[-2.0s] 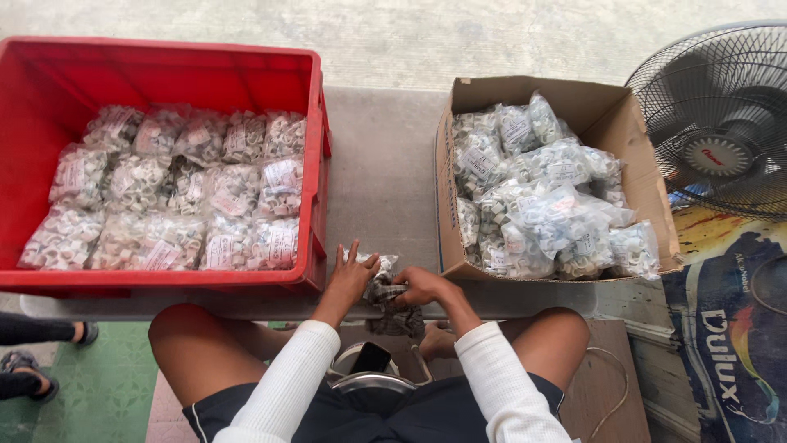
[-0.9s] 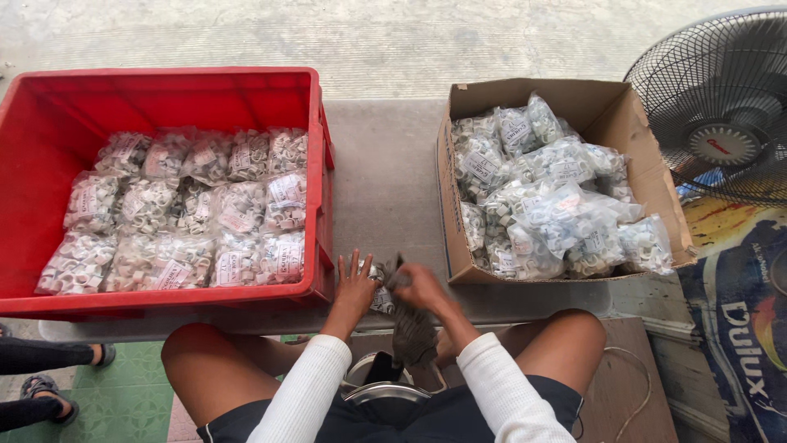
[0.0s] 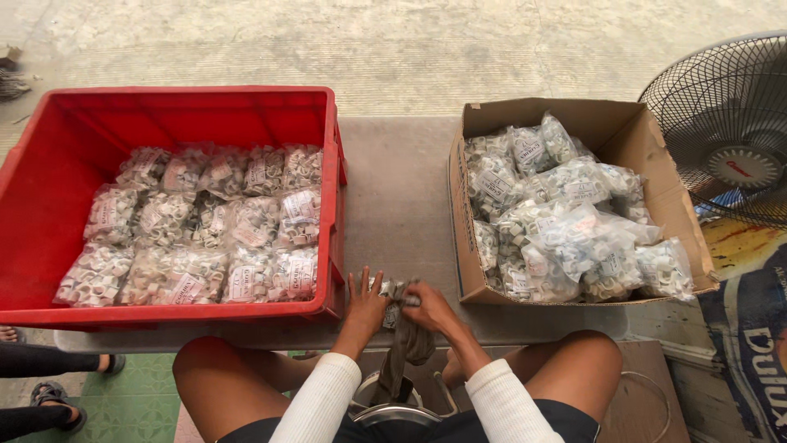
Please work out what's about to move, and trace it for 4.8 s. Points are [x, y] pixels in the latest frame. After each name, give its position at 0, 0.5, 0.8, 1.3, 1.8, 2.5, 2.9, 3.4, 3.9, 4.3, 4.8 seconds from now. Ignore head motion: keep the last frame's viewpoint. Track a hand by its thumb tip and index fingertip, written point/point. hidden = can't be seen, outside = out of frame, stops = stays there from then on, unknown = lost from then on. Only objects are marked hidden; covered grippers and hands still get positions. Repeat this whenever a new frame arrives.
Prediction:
checkered cloth rag: [407, 330] [407, 330] [413, 342] [412, 334] [413, 329] [421, 299] [401, 309] [415, 333] [419, 306] [419, 314] [410, 328]
right hand: [398, 311]/[403, 297] [405, 314]/[400, 301] [411, 331]/[407, 321] [407, 323]/[404, 312] [411, 309]/[406, 296] [419, 262]/[419, 226] [403, 323]/[409, 293] [417, 335]/[404, 311] [419, 305]/[424, 278] [415, 310]/[415, 292] [407, 337]/[409, 320]

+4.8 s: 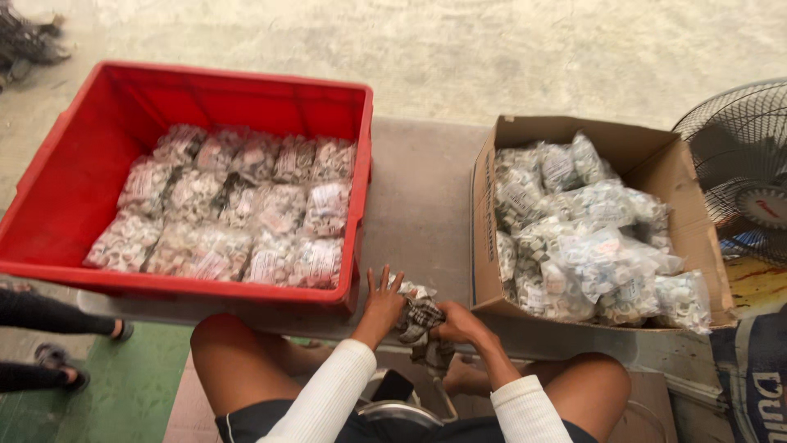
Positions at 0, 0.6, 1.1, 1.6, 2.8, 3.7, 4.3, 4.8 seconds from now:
checkered cloth rag: [424, 327] [427, 323] [441, 292] [438, 260] [442, 296] [436, 314] [432, 302] [437, 278]
left hand: [400, 306]/[410, 299] [401, 300]/[417, 293] [403, 296]/[391, 283] [413, 312]/[407, 280] stops
right hand: [421, 336]/[424, 319] [432, 315]/[434, 304] [447, 289]/[445, 267] [447, 277]/[443, 259] [427, 329]/[419, 314] [427, 339]/[423, 324] [422, 318]/[420, 298] [431, 291]/[434, 275]

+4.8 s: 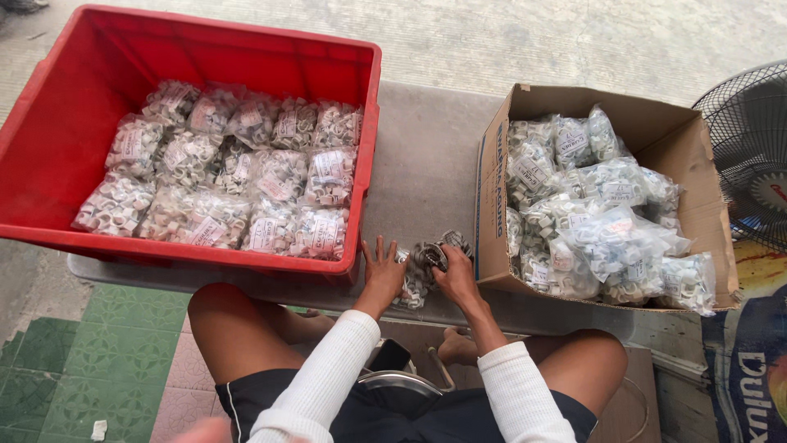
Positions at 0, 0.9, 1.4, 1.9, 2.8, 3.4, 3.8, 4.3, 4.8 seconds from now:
checkered cloth rag: [439, 255] [442, 269] [442, 267] [442, 272] [447, 265] [446, 258] [433, 253] [426, 256] [419, 272]
left hand: [407, 294]/[409, 258] [402, 284]/[411, 257] [409, 297]/[412, 256] [403, 291]/[411, 257] [402, 288]/[411, 257] [406, 299]/[410, 257] [406, 299]/[408, 258] [399, 278]/[410, 259] [398, 284]/[402, 266]
right hand: [433, 268]/[436, 251] [424, 298]/[421, 283] [431, 290]/[433, 268] [430, 302]/[425, 289] [415, 298]/[433, 293] [432, 283]/[430, 258] [432, 286]/[426, 260] [432, 303]/[414, 280] [436, 319]/[409, 298]

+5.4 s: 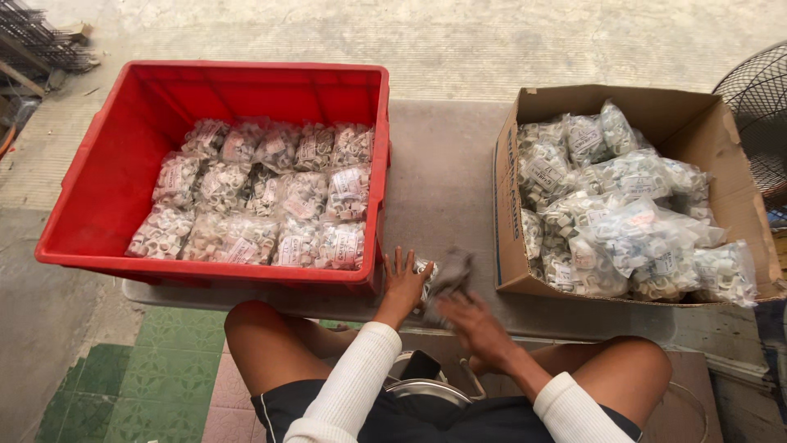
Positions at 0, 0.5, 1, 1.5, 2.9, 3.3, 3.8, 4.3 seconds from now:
checkered cloth rag: [450, 279] [447, 280] [448, 273] [438, 272] [440, 258] [429, 272] [442, 289] [435, 245]
left hand: [423, 308]/[431, 264] [426, 305]/[430, 266] [438, 310]/[418, 277] [426, 321]/[424, 272] [428, 317]/[427, 277] [422, 293]/[428, 276] [417, 270]/[423, 263] [418, 306]/[427, 266]
right hand: [455, 328]/[434, 306] [462, 310]/[453, 284] [443, 315]/[452, 276] [446, 311]/[447, 288] [443, 278]/[448, 267] [439, 305]/[434, 280] [447, 297]/[457, 301] [447, 267]/[460, 257]

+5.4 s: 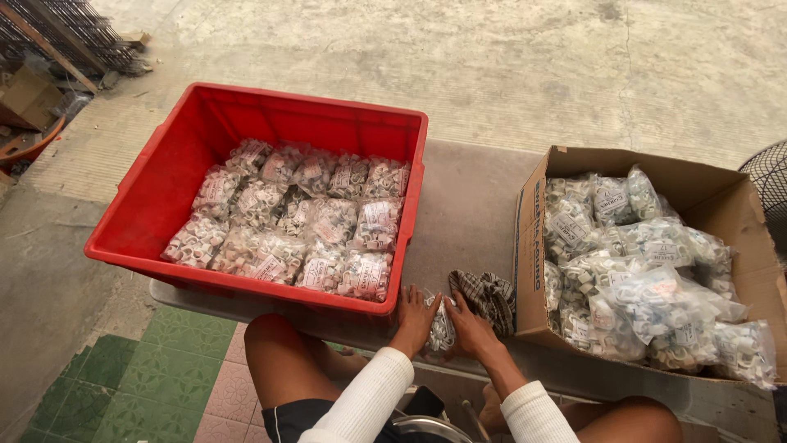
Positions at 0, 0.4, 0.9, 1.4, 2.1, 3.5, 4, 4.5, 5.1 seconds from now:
clear bag of white cable clips: [440, 324] [439, 324] [455, 299] [450, 217] [349, 158] [385, 168] [357, 169] stops
clear bag of white cable clips: [569, 229] [569, 229] [569, 229] [569, 229] [569, 229] [569, 229] [569, 229] [569, 229] [574, 213]
left hand: [427, 320]/[447, 296] [428, 313]/[438, 300] [443, 292]/[452, 276] [429, 253]/[448, 191] [336, 191]/[347, 141] [380, 179]/[389, 164] [451, 201]/[460, 175] [560, 236]/[580, 215] [571, 218]/[590, 201]
right hand: [443, 360]/[443, 297] [442, 352]/[440, 299] [454, 328]/[456, 276] [452, 251]/[454, 193] [352, 180]/[351, 140] [394, 196]/[396, 172] [455, 204]/[454, 176] [577, 239]/[578, 214] [562, 246]/[583, 211]

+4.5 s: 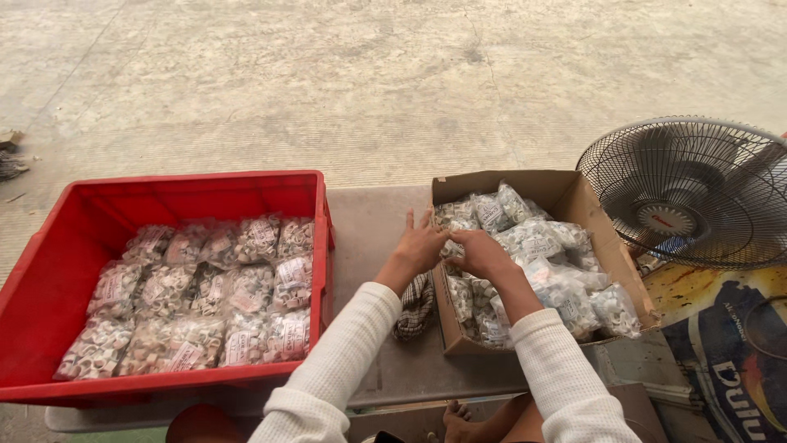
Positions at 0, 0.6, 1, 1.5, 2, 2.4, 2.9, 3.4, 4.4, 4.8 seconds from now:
checkered cloth rag: [416, 306] [416, 306] [416, 306] [416, 306] [416, 306] [416, 306] [393, 302] [388, 328] [380, 388] [389, 360]
clear bag of white cable clips: [455, 244] [451, 233] [452, 232] [437, 233] [372, 298] [362, 358] [370, 355] [370, 363] stops
left hand: [439, 260]/[450, 238] [445, 241]/[456, 222] [444, 239]/[454, 223] [432, 230]/[438, 217] [364, 300]/[374, 282] [351, 343]/[360, 341] [378, 358]/[354, 344] [360, 364]/[370, 343] [346, 362]/[361, 335] [363, 394]/[362, 334]
right hand: [449, 260]/[446, 238] [452, 265]/[458, 230] [459, 253]/[457, 230] [429, 260]/[439, 224] [367, 325]/[373, 294] [348, 381]/[372, 346] [381, 326]/[383, 297] [389, 329]/[387, 310] [374, 401]/[368, 391] [384, 366]/[372, 344]

